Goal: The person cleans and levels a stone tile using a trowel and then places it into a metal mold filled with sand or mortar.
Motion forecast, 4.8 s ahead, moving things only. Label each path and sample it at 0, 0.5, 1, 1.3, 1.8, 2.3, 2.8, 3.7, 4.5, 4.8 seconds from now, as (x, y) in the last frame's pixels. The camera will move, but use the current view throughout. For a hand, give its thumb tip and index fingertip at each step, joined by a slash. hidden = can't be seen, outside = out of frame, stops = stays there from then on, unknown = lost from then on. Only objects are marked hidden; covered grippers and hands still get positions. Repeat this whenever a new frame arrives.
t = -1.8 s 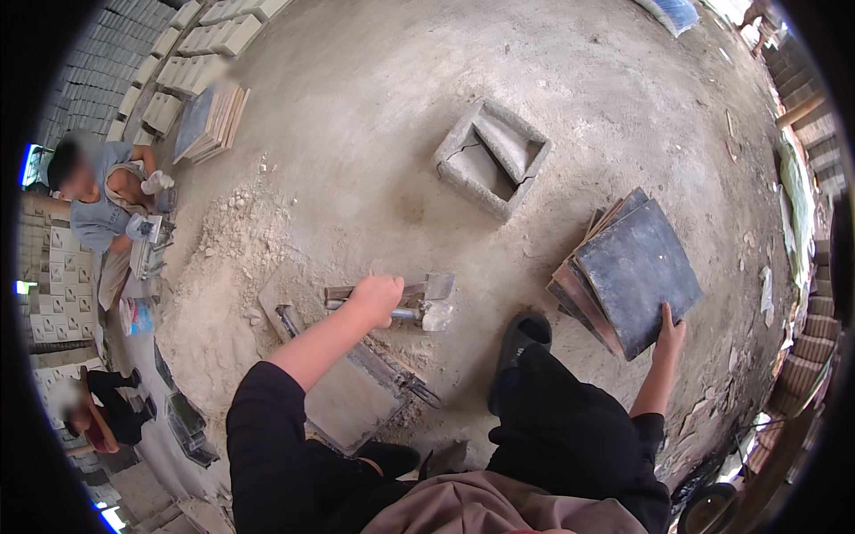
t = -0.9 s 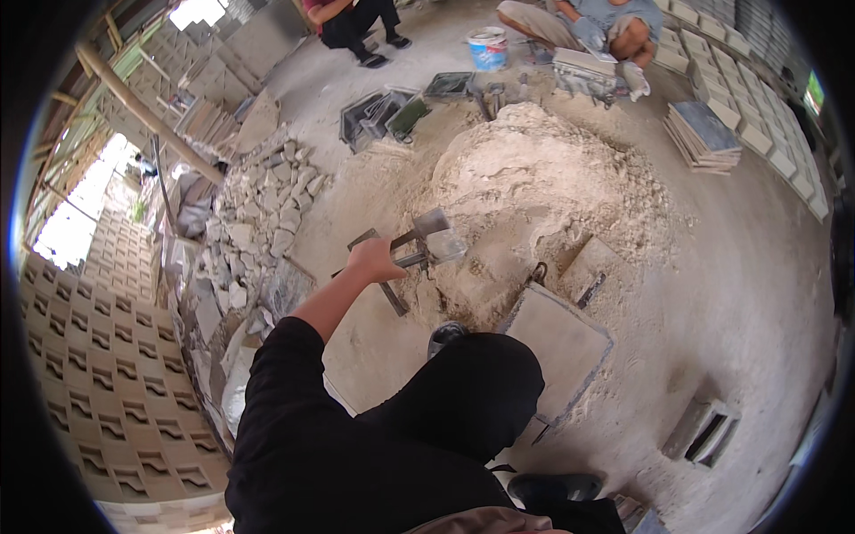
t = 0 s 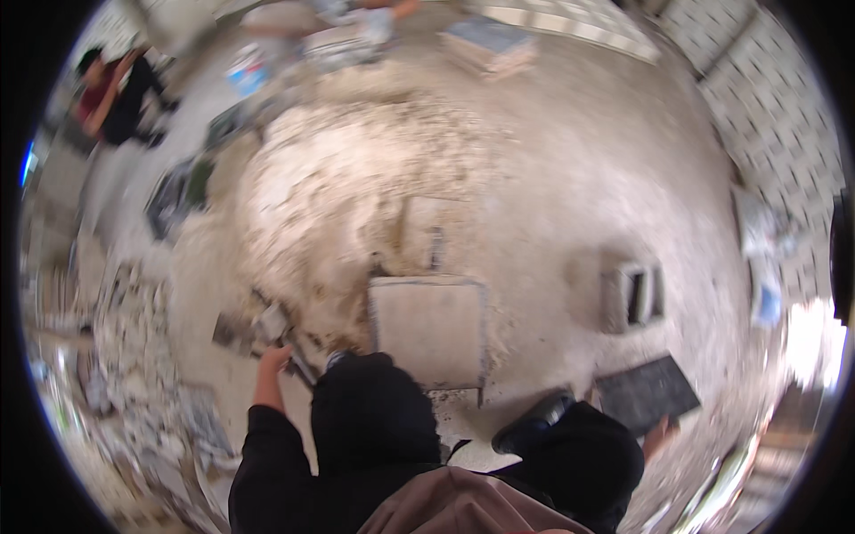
dark square board: (647, 395) (650, 408) (670, 408) (691, 354) (643, 309) (637, 310) (600, 312) (586, 313) stops
left hand: (306, 338)/(298, 349) (549, 252)/(547, 237) (613, 312)/(627, 282) (611, 315)/(620, 290) (600, 285)/(590, 286) (617, 289)/(605, 284) (565, 296)/(557, 291) (528, 280)/(519, 269) (427, 305)/(412, 280) (431, 304)/(416, 280)
right hand: (672, 416)/(680, 423) (664, 438)/(673, 433) (682, 447)/(690, 443) (715, 396)/(718, 392) (675, 333)/(673, 329) (653, 333)/(658, 331) (623, 333)/(629, 328) (630, 335)/(637, 326) (449, 323)/(468, 295) (450, 323)/(467, 293)

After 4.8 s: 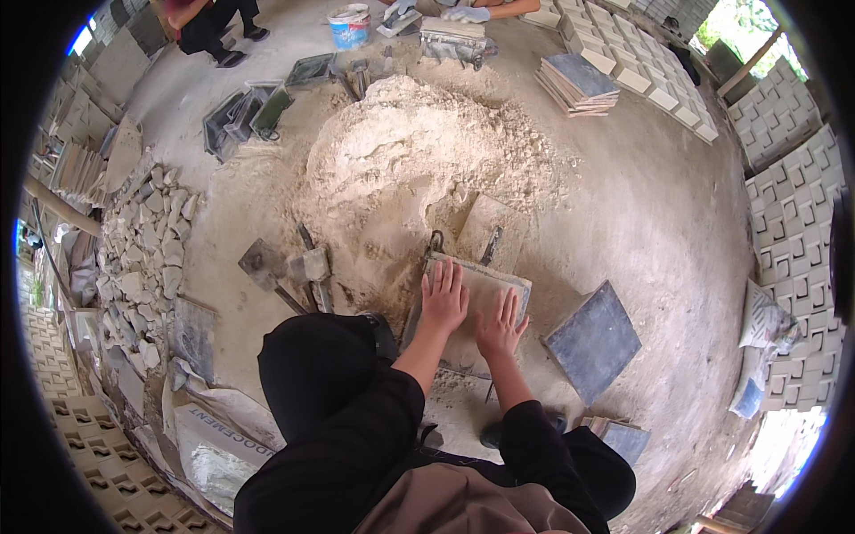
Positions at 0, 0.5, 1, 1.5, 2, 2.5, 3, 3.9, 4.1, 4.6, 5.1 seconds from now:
flat rectangular trowel: (492, 238) (492, 238) (492, 238) (493, 235) (480, 201) (457, 185) stops
square metal mold filled with mortar: (469, 318) (469, 318) (469, 318) (469, 318) (469, 318) (469, 318) (470, 315) (467, 330) (463, 348) (454, 366) (449, 367)
left hand: (469, 292)/(462, 266) (474, 301)/(469, 274) (476, 306)/(469, 277) (474, 304)/(469, 277) (468, 308)/(467, 284) (475, 306)/(470, 279) (452, 280)/(439, 263) (431, 281)/(425, 292) (424, 301)/(416, 309) (386, 345)/(393, 358) (395, 360)/(415, 371)
right hand: (480, 315)/(504, 292) (484, 315)/(500, 293) (486, 302)/(495, 280) (487, 246)/(502, 228) (482, 193)/(491, 190) (487, 220)/(490, 208) (522, 315)/(518, 319) (512, 335)/(509, 343) (507, 348)/(505, 355) (498, 343)/(498, 349) (502, 353)/(497, 358)

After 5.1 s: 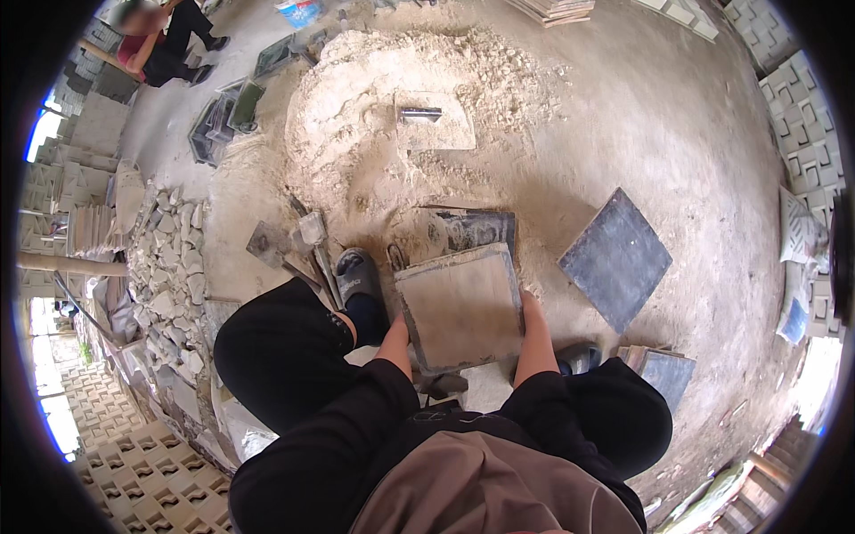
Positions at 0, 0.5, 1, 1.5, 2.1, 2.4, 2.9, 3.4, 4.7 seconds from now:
square metal mold filled with mortar: (460, 308) (456, 319) (456, 304) (450, 302) (451, 276) (450, 268) (467, 255) (471, 238) (474, 237)
left hand: (405, 312)/(428, 319) (400, 282)/(422, 286) (405, 278)/(431, 280) (393, 275)/(417, 281) (387, 242)/(406, 256) (388, 230)/(396, 256) (396, 211)/(396, 233) (418, 208)/(411, 204) (394, 255)/(415, 175)
right hand: (515, 284)/(513, 291) (512, 299)/(506, 309) (517, 277)/(509, 290) (510, 284)/(498, 296) (499, 274)/(488, 286) (503, 270)/(495, 269) (527, 267)/(518, 260) (537, 242)/(528, 236) (534, 247)/(525, 243)

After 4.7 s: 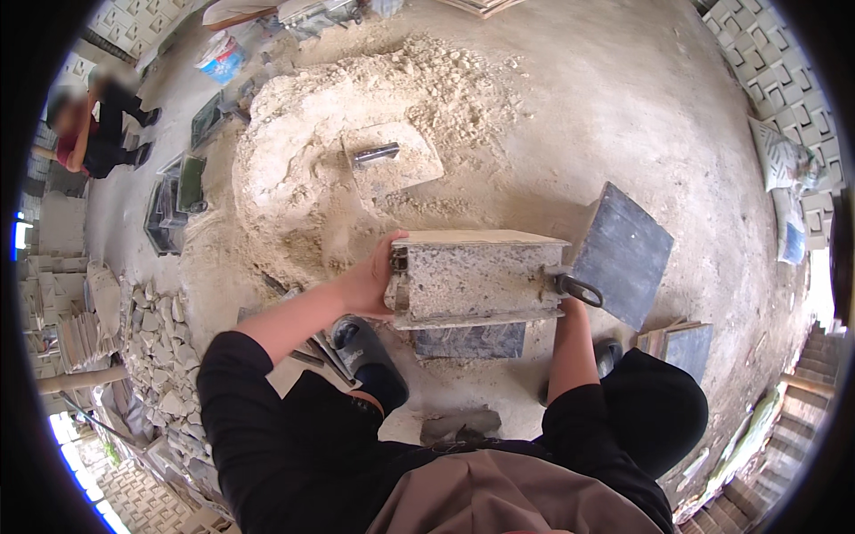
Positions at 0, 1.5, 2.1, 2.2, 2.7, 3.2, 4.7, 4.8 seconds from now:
square metal mold filled with mortar: (477, 278) (467, 289) (473, 289) (475, 285) (465, 282) (460, 212) (632, 266) (632, 268)
left hand: (397, 320)/(398, 230) (400, 333)/(400, 270) (409, 329)/(405, 263) (407, 326)/(403, 255) (398, 323)/(391, 246) (380, 244)/(380, 201) (607, 214)/(607, 227) (607, 215)/(607, 228)
right hand: (540, 267)/(528, 263) (529, 311)/(524, 262) (536, 300)/(537, 255) (536, 296)/(535, 247) (534, 291)/(530, 237) (521, 233)/(524, 208) (680, 282)/(656, 277) (680, 281)/(656, 277)

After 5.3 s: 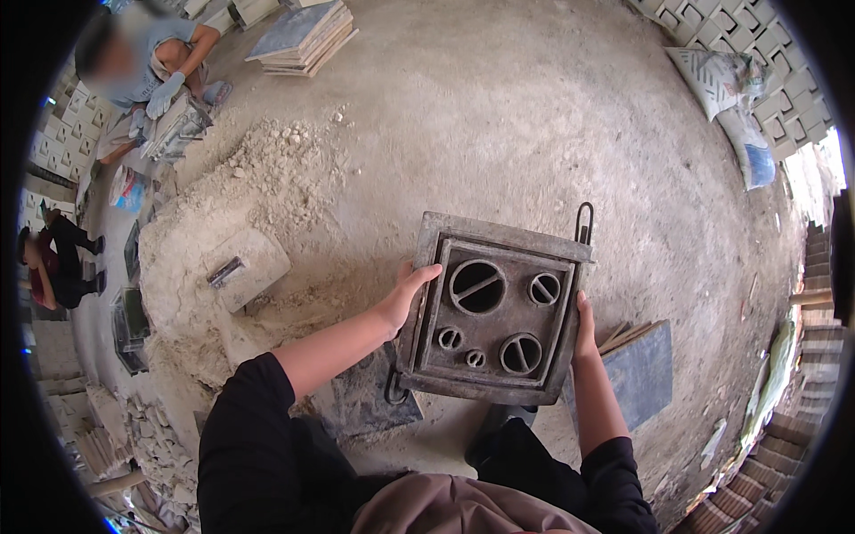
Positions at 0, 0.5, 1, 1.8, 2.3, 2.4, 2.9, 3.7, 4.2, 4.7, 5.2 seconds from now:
square metal mold filled with mortar: (496, 308) (505, 309) (507, 306) (509, 304) (512, 296) (508, 298) (510, 300) (511, 298) (507, 303) (487, 297) (489, 299)
left hand: (434, 267)/(446, 274) (453, 270)/(454, 271) (465, 266)/(471, 253) (471, 252)/(474, 242) (444, 277)/(447, 268) (442, 282)/(436, 266) (448, 288)/(436, 260) (447, 290)/(435, 262) (478, 282)/(460, 236) (431, 296)/(454, 302) (426, 297)/(448, 305)
right hand: (582, 291)/(552, 289) (594, 290)/(566, 287) (604, 290)/(582, 284) (606, 288)/(586, 283) (600, 295)/(577, 282) (596, 300)/(574, 289) (595, 321)/(574, 307) (589, 301)/(569, 290) (578, 291)/(590, 270) (542, 299)/(525, 298) (549, 305)/(529, 305)

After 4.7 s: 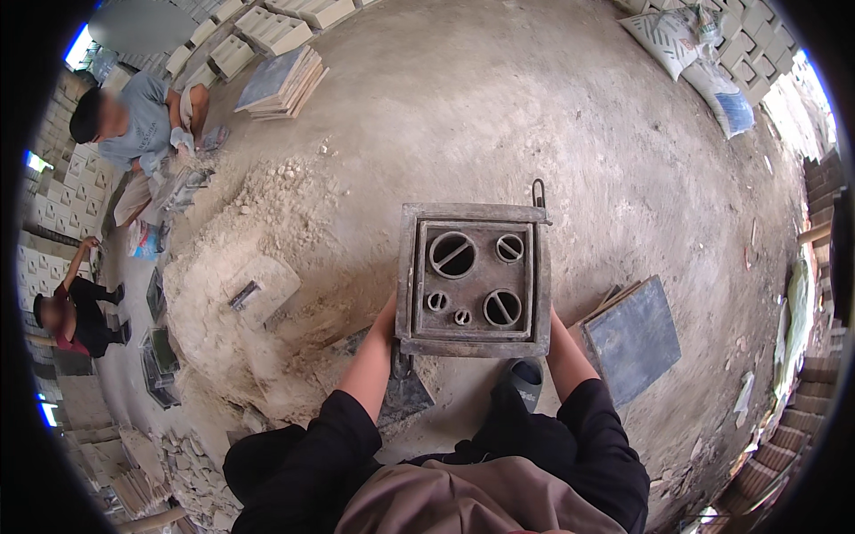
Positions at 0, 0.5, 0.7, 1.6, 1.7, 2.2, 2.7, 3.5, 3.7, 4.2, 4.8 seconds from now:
square metal mold filled with mortar: (474, 280) (475, 282) (478, 284) (474, 309) stops
left hand: (417, 282)/(442, 288) (414, 285)/(438, 291) (415, 288)/(438, 294) (363, 266)/(377, 267) (368, 263)/(377, 260) (451, 307)/(431, 267) (471, 315)/(450, 274) (478, 325)/(457, 281) (477, 317)/(455, 273) (474, 321)/(450, 277) (473, 323)/(448, 279)
right hand: (530, 276)/(517, 281) (536, 281)/(521, 285) (534, 289)/(519, 293) (574, 270)/(558, 261) (583, 264)/(570, 251) (533, 302)/(542, 271) (505, 332)/(516, 330) (514, 337)/(526, 337) (513, 330)/(522, 329) (548, 235)/(550, 232) (521, 190)/(526, 212)

